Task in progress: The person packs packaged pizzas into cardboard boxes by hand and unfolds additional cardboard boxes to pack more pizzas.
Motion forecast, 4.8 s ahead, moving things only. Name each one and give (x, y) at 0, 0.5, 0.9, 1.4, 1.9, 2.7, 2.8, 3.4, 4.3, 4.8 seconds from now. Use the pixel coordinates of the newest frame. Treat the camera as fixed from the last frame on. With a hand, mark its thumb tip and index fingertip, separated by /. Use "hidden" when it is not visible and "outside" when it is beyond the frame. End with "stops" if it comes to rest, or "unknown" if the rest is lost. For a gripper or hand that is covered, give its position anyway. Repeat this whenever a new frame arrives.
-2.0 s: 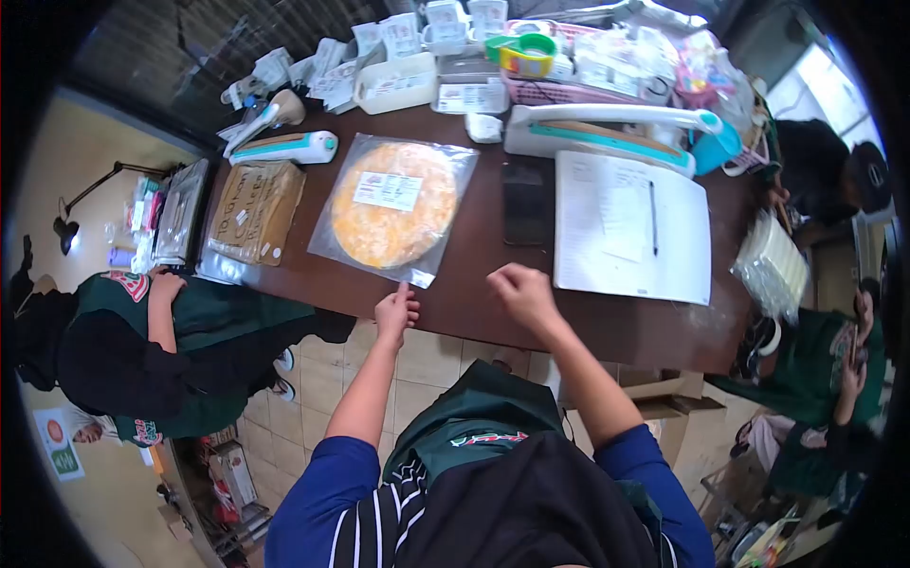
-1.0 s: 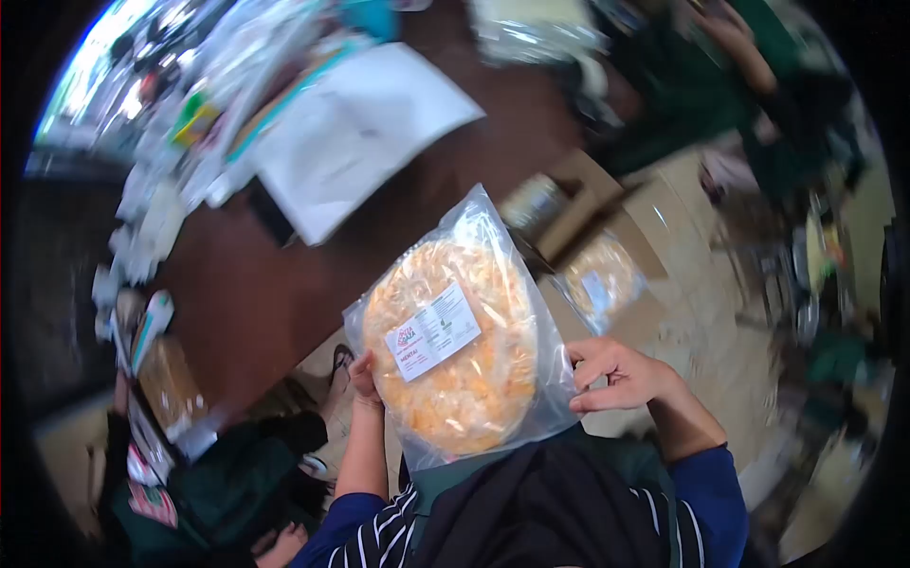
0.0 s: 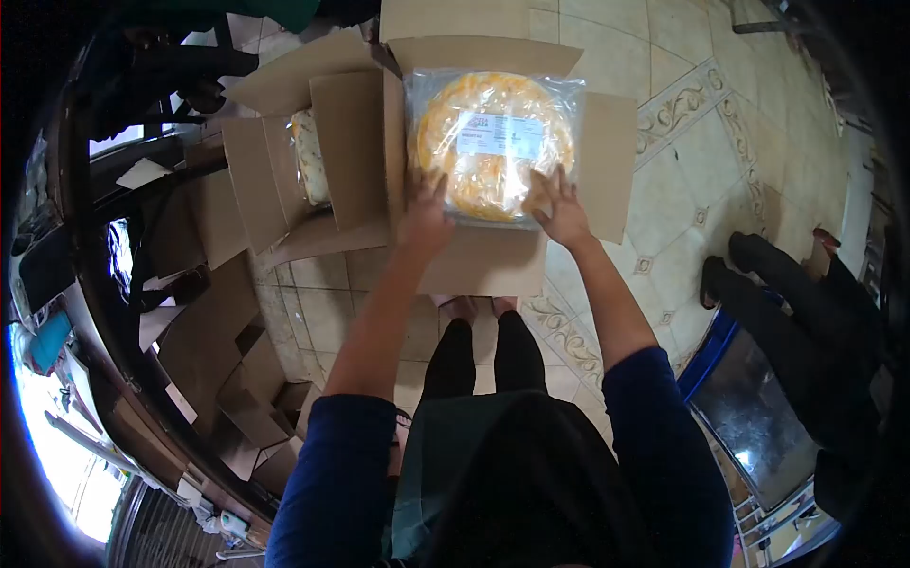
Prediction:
round pizza in clear plastic bag: (493, 146) (498, 136) (498, 136) (498, 136) (498, 136) (519, 142) (520, 139) (523, 144) (534, 130) (534, 128)
left hand: (446, 212)/(440, 169) (441, 428)/(420, 401) (218, 487)/(198, 485) (202, 458)/(186, 453) (198, 459)/(187, 453) (197, 454)/(178, 467) stops
right hand: (532, 211)/(542, 171) (423, 182)/(418, 166) (97, 407)/(96, 397) (105, 378)/(106, 374) (566, 244)/(575, 243) (455, 169)/(452, 169) (457, 164)/(452, 163) (458, 183)/(457, 178) (596, 173)/(598, 173) (600, 177)/(600, 178)

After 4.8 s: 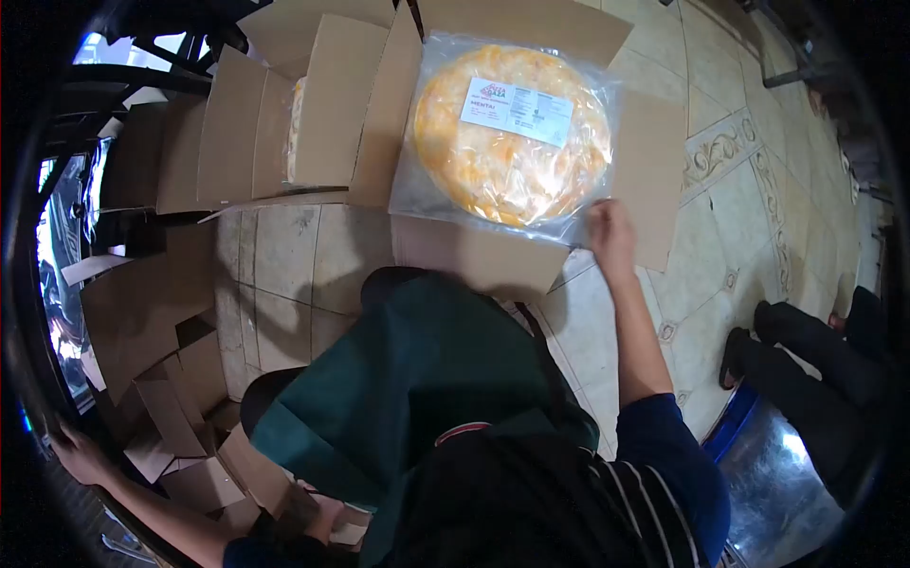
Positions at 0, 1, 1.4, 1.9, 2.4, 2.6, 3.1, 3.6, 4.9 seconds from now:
round pizza in clear plastic bag: (512, 135) (540, 116) (534, 118) (530, 95) (546, 86) (550, 83) (540, 77) (536, 77) (504, 132)
left hand: (58, 419)/(49, 425) (551, 161)/(544, 157) (552, 161)/(544, 158) (530, 130)/(521, 131) (538, 96)/(526, 91) (532, 94)/(520, 87) (521, 95)/(513, 93) (511, 100)/(502, 100) (324, 299)/(307, 269)
right hand: (600, 210)/(600, 209) (584, 227)/(587, 225) (584, 218)/(583, 216) (584, 223)/(580, 216) (437, 215)/(429, 206) (407, 199)/(397, 186) (473, 214)/(468, 198) (591, 204)/(588, 200) unknown

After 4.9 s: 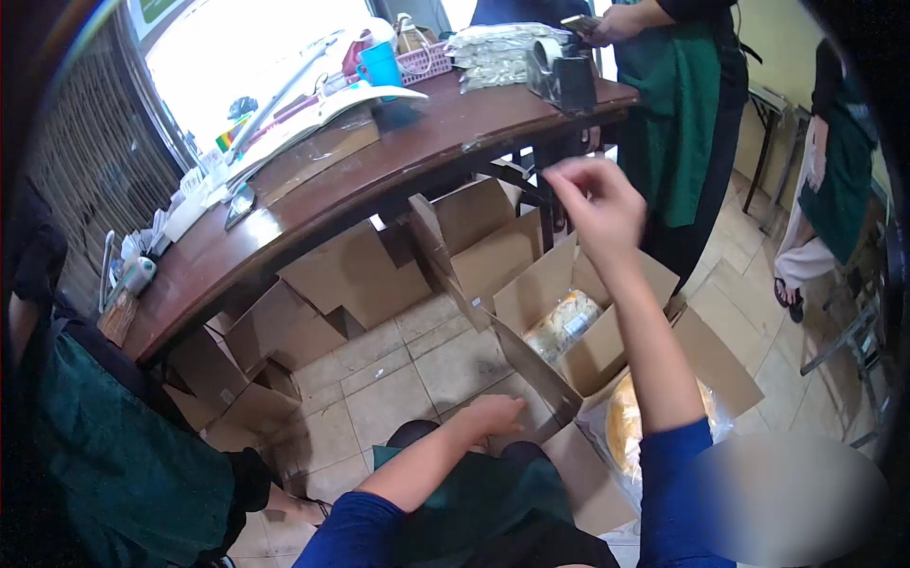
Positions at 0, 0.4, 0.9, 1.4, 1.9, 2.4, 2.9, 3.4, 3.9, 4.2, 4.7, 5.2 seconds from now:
round pizza in clear plastic bag: (661, 426) (661, 426) (661, 426) (661, 426) (684, 447) (694, 449) (694, 449) (694, 449) (694, 449) (694, 449) (682, 445) (685, 448)
cardboard box of round pizzas: (658, 433) (658, 433) (666, 438) (666, 450) (671, 453) (670, 456) (670, 457) (666, 455) (664, 458) (669, 462) (662, 456) (662, 456)
left hand: (519, 431)/(521, 408) (530, 437)/(534, 417) (612, 406)/(614, 386) (612, 440)/(610, 433) (612, 459)/(603, 457) (641, 451)/(654, 425) unknown
right hand: (554, 176)/(565, 177) (507, 141)/(511, 138) (705, 515)/(709, 518) (726, 508)/(735, 508) (683, 459)/(708, 446) (712, 467)/(738, 457) (726, 491)/(726, 493) (671, 484)/(697, 466) (687, 487)/(704, 470) (735, 518)/(748, 513) (690, 452)/(713, 438) (685, 447)/(710, 431)

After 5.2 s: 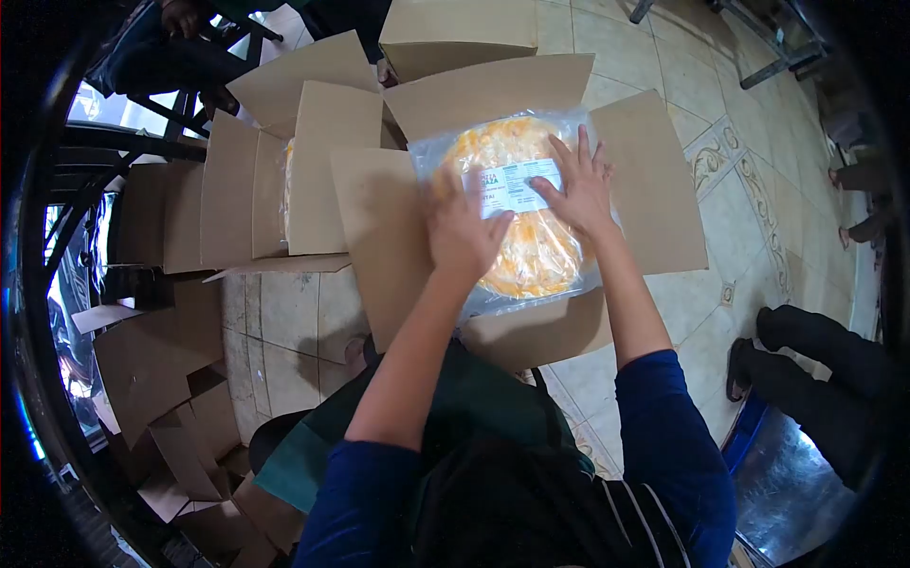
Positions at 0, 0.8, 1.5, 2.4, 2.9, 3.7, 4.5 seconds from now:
round pizza in clear plastic bag: (518, 207) (513, 204) (509, 208) (501, 218) (505, 216) (518, 202) (518, 202)
left hand: (508, 215)/(475, 170) (525, 216)/(504, 170) (537, 243)/(512, 189) (359, 355)/(333, 308) unknown
right hand: (532, 185)/(551, 143) (526, 182)/(544, 141) (500, 166)/(516, 127) (476, 231)/(487, 180) (449, 256)/(451, 203) (684, 183)/(710, 184) (553, 242)/(563, 211)

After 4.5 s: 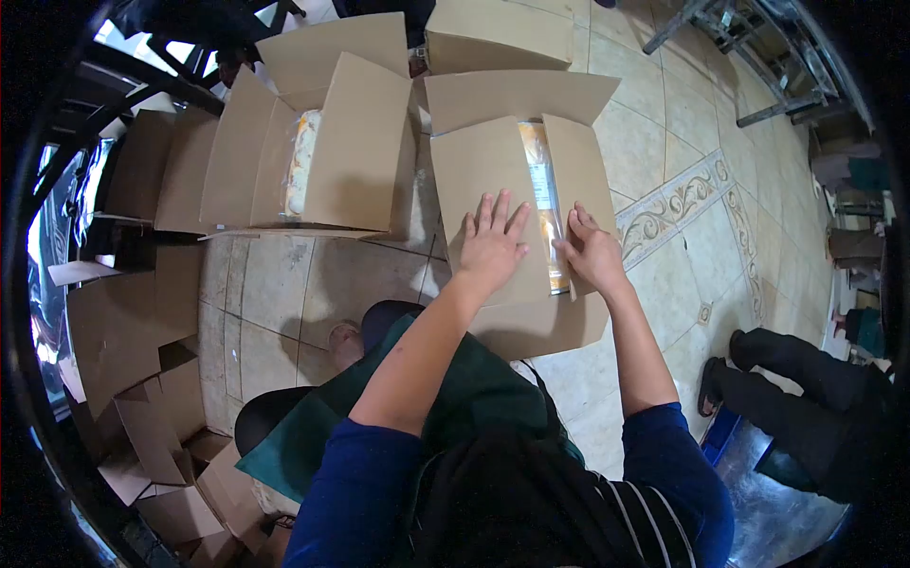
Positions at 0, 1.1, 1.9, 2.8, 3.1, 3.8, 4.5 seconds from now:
empty brown cardboard box: (131, 315) (125, 332) (146, 431) outside outside outside outside
left hand: (526, 248)/(524, 205) (114, 356)/(82, 356) (161, 526)/(156, 523) unknown
right hand: (562, 240)/(573, 214) (257, 269)/(239, 249) (180, 548)/(164, 480) outside unknown

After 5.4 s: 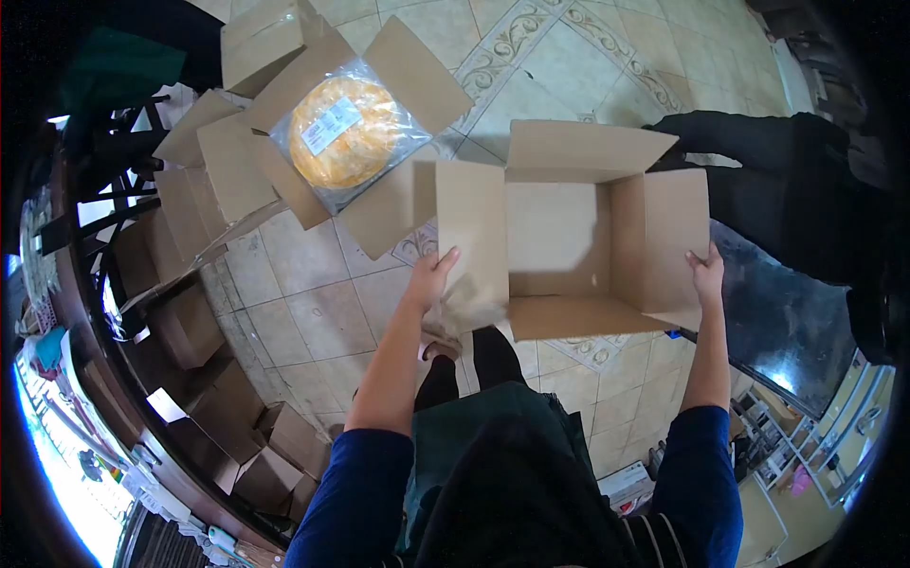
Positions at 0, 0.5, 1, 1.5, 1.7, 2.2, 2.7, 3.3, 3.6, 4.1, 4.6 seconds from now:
round pizza in clear plastic bag: (343, 132) (343, 132) (343, 132) (343, 132) (343, 132) (343, 132) (343, 132) (343, 132) (333, 172) stops
cardboard box of round pizzas: (348, 141) (354, 141) (353, 149) (342, 171) (339, 177) stops
empty brown cardboard box: (572, 241) (539, 163) (526, 171) (531, 203) (543, 211) (455, 160) stops
scrap of clear tape: (466, 304) (466, 304) hidden hidden hidden hidden (257, 304) (226, 321) (223, 325) hidden hidden
left hand: (454, 251)/(452, 260) (388, 243)/(365, 252) (349, 235)/(353, 247) (315, 269)/(321, 279) (315, 278)/(321, 290) (271, 322)/(280, 322) (250, 306)/(263, 298) (233, 319)/(216, 318) (249, 318)/(243, 310) (306, 297)/(304, 288) (330, 294)/(330, 287)
right hand: (687, 253)/(694, 238) (483, 218)/(512, 185) (493, 216)/(496, 201) (513, 263)/(516, 251) (521, 251)/(526, 241) (385, 252)/(400, 220) (263, 286)/(262, 286) (402, 196)/(414, 195) (397, 198)/(407, 199) (395, 199)/(402, 196) (390, 200)/(398, 199)

